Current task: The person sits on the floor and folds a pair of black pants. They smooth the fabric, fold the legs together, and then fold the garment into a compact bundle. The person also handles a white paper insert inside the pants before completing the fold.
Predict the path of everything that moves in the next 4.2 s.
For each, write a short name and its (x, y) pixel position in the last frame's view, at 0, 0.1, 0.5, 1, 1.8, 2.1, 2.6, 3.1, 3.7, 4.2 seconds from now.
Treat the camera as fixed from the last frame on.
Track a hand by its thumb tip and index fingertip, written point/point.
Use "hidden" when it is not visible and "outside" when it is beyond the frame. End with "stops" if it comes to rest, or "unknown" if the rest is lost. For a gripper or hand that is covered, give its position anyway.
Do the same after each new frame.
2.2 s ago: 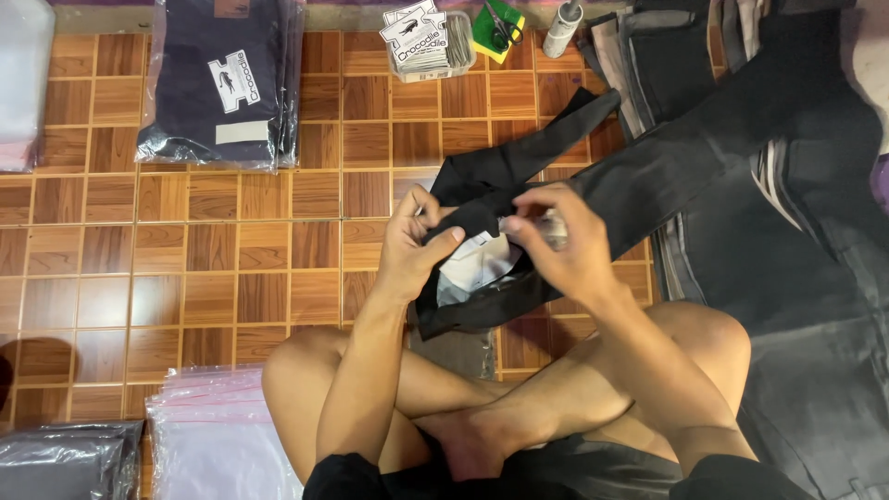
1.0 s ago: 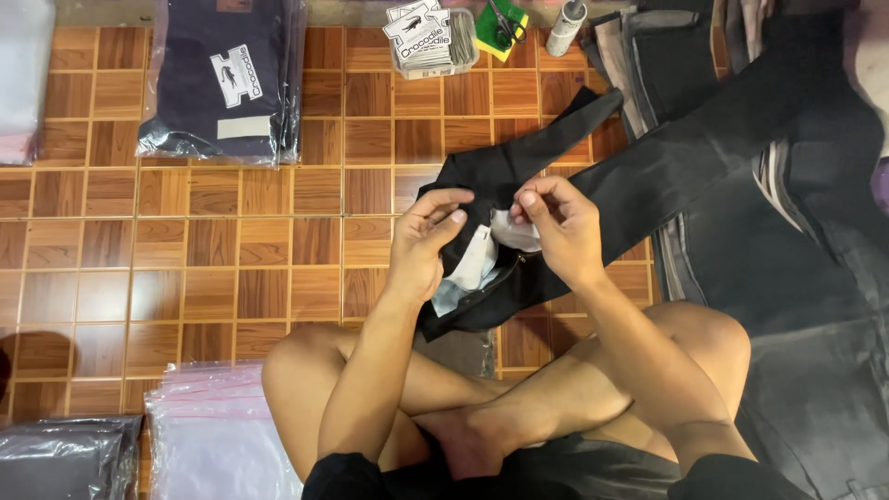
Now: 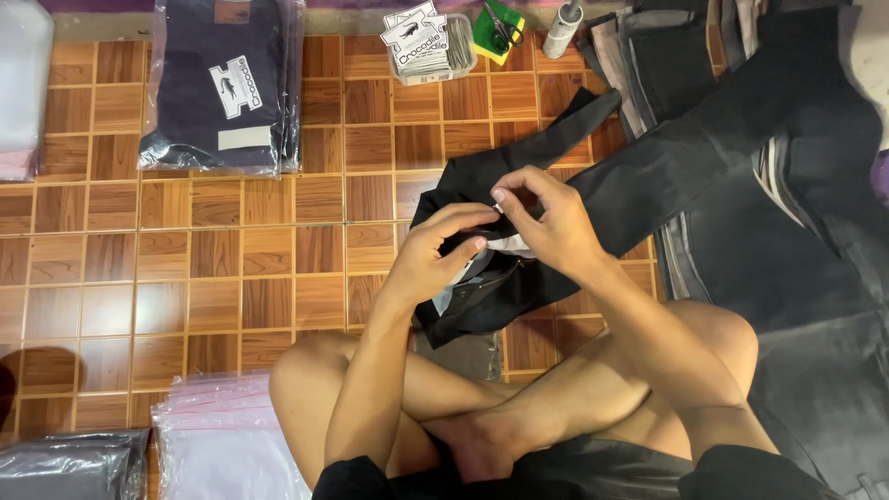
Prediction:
black pants with white pocket lining: (528, 264) (522, 257) (516, 225) (490, 205) (500, 269) (498, 273) (496, 271) (525, 222) (513, 207) (529, 235)
black-handled scissors: (500, 28) (500, 28) (500, 28) (504, 22) (483, 225) (478, 227) (474, 222) (531, 82) (499, 12) (500, 25)
left hand: (484, 239)/(495, 216) (479, 233)/(488, 207) (437, 223)/(441, 181) (432, 212)/(434, 172) (435, 211)/(439, 179) (437, 215)/(439, 182) (439, 216)/(440, 181) (425, 200)/(396, 157) (426, 193)/(421, 177) (483, 231)/(462, 191)
right hand: (496, 193)/(496, 194) (492, 181)/(491, 180) (513, 47)/(511, 44) (511, 39)/(525, 33) (503, 251)/(526, 219) (496, 243)/(515, 215) (501, 234)/(511, 219) (529, 105)/(544, 92) (511, 23)/(506, 22) (516, 198)/(521, 184)

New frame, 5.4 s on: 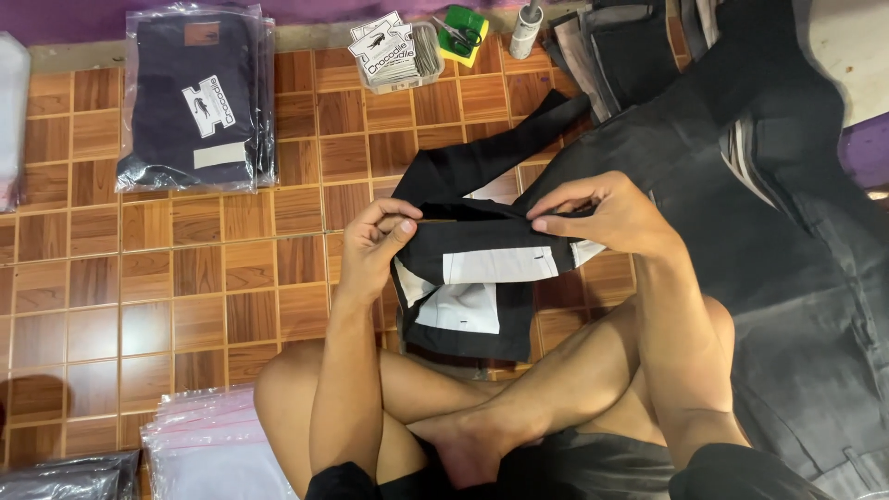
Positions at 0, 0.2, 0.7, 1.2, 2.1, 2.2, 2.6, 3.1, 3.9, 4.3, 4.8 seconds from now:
black pants with white pocket lining: (500, 232) (506, 201) (499, 215) (497, 208) (510, 210) (512, 205) (494, 199) (491, 200) (473, 215) (473, 215) (484, 205)
left hand: (410, 222)/(414, 213) (436, 241)/(419, 185) (429, 233)/(438, 226) (468, 268)/(446, 191) (398, 228)/(410, 252) (415, 229)/(429, 251) (445, 247)/(461, 253) (438, 234)/(451, 239) (431, 217)/(408, 189) (455, 246)/(461, 240) (417, 224)/(423, 200)
right hand: (542, 225)/(534, 210) (563, 162)/(560, 151) (572, 167)/(574, 169) (513, 188)/(525, 178) (576, 187)/(571, 183) (563, 191)/(563, 171) (482, 238)/(473, 238) (468, 241)/(464, 236) (483, 209)/(479, 212) (477, 207)/(480, 205) (474, 61)/(476, 58)

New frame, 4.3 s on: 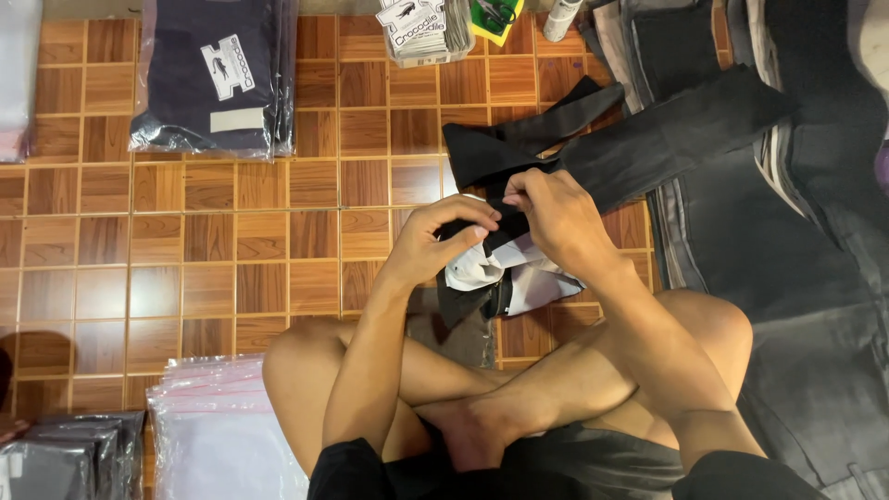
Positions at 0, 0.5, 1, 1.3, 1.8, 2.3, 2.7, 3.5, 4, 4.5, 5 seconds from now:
black pants with white pocket lining: (507, 201) (520, 192) (499, 185) (503, 193) (514, 192) (508, 201) (504, 205) (530, 191) (531, 174) (535, 191) (574, 173)
black-handled scissors: (493, 11) (493, 11) (503, 4) (518, 96) (515, 226) (510, 232) (507, 235) (547, 77) outside (510, 4) (510, 4)
left hand: (486, 232)/(493, 227) (447, 206)/(455, 182) (439, 196)/(445, 169) (443, 206)/(447, 174) (462, 228)/(468, 194) (463, 229)/(469, 196) (463, 234)/(469, 199) (451, 208)/(449, 178) (446, 200)/(444, 172) (469, 197)/(450, 162) (467, 205)/(468, 205)
right hand: (512, 193)/(515, 192) (515, 34)/(517, 30) (517, 23)/(520, 21) (518, 116)/(527, 111) (535, 248)/(546, 236) (530, 252)/(542, 240) (531, 248)/(541, 243) (542, 88)/(541, 78) (515, 1)/outside (474, 170)/(469, 171) (642, 139)/(656, 135)

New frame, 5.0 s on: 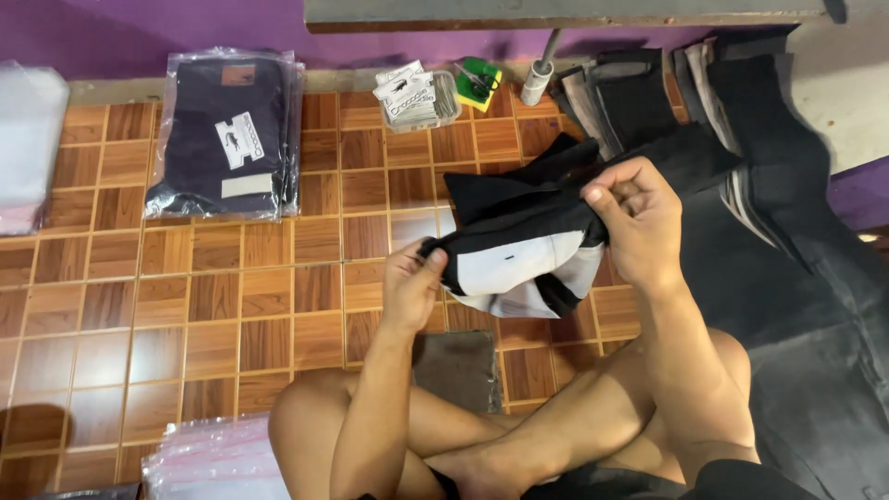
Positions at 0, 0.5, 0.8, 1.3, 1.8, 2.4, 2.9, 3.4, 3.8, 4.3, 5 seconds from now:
black pants with white pocket lining: (535, 219) (520, 237) (519, 232) (510, 227) (497, 236) (492, 229) (490, 238) (488, 235) (490, 241) stops
left hand: (445, 252)/(446, 252) (411, 248)/(427, 275) (401, 241)/(436, 248) (434, 248)/(450, 257) (446, 254)/(430, 209) (468, 269)/(468, 235) (478, 255)/(473, 246) (488, 259)/(471, 265) (478, 257)/(473, 260) (436, 237)/(443, 217) (452, 239)/(460, 275)
right hand: (587, 188)/(598, 184) (576, 206)/(586, 204) (578, 200)/(587, 198) (578, 188)/(567, 186) (471, 259)/(473, 254) (474, 265)/(469, 240) (493, 233)/(486, 233) (470, 260)/(479, 235) (510, 225)/(507, 229) (491, 247)/(488, 247) (502, 227)/(502, 231)

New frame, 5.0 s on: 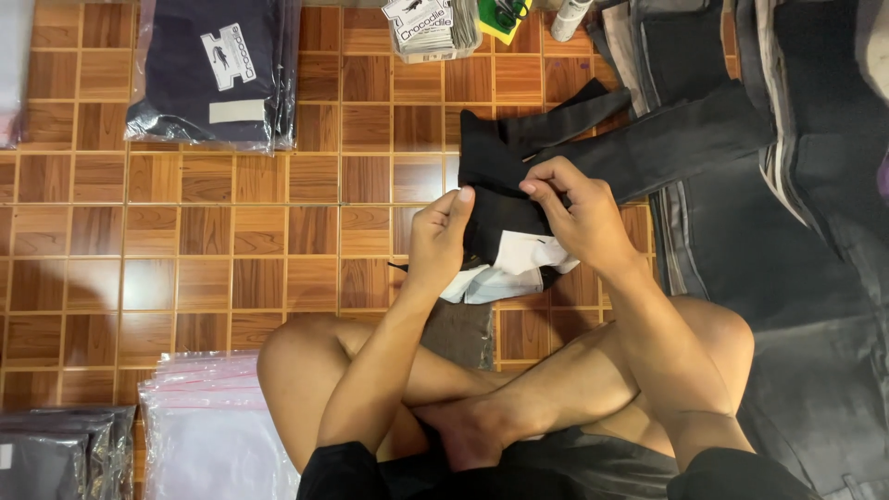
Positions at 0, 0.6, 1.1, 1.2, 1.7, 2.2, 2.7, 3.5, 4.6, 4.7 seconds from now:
black pants with white pocket lining: (511, 197) (525, 198) (532, 202) (531, 200) (513, 205) (506, 203) (499, 158) (494, 174) (506, 206) (505, 206)
black-handled scissors: (504, 8) (504, 8) (504, 8) (504, 8) (504, 8) (504, 8) outside (505, 153) (516, 197) (515, 197)
left hand: (467, 191)/(473, 231) (496, 223)/(499, 215) (485, 207)/(490, 191) (476, 207)/(482, 194) (478, 213)/(481, 207) (464, 199)/(478, 176) (425, 174)/(439, 140) (433, 176)/(440, 139) (463, 205)/(477, 168) (463, 205)/(475, 169)
right hand: (525, 182)/(525, 186) (503, 214)/(501, 202) (585, 126)/(572, 144) (599, 116)/(584, 138) (496, 181)/(499, 184) (475, 156)/(484, 161) outside (535, 165)/(524, 148) (537, 216)/(542, 193) (538, 215)/(543, 195)

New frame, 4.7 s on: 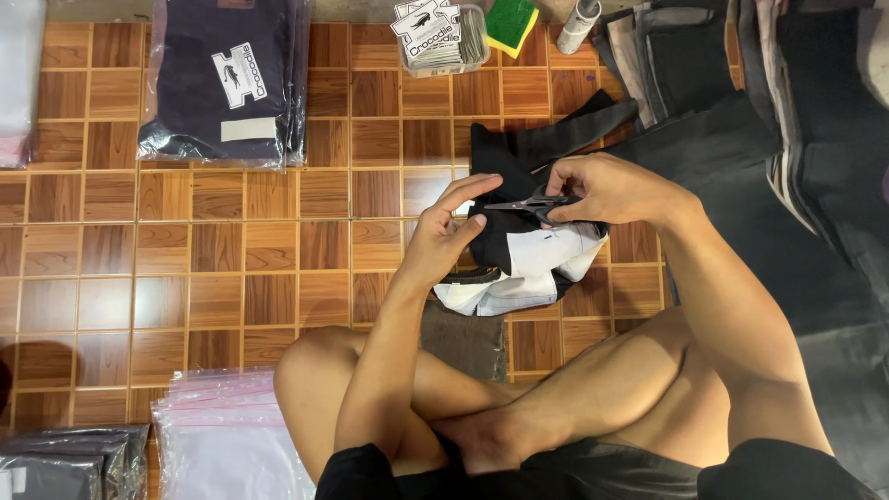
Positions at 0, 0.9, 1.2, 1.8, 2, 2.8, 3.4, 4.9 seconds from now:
black pants with white pocket lining: (528, 215) (542, 178) (532, 171) (550, 188) (565, 175) (574, 179) (552, 200) (551, 207)
black-handled scissors: (535, 206) outside outside (524, 18) (524, 18) (524, 18) hidden hidden
left hand: (486, 214)/(498, 179) (473, 201)/(468, 177) (469, 192)/(473, 168) (471, 186)/(493, 187) (482, 188)/(441, 151) (433, 183)/(442, 179) (497, 205)/(495, 179) (505, 212)/(511, 204)
right hand: (557, 222)/(561, 202) (538, 6)/(537, 0) (534, 6)/(526, 7) (577, 154)/(584, 148) (650, 140)/(639, 144) (679, 152)/(667, 125) (577, 231)/(572, 189) (596, 179)/(580, 170)

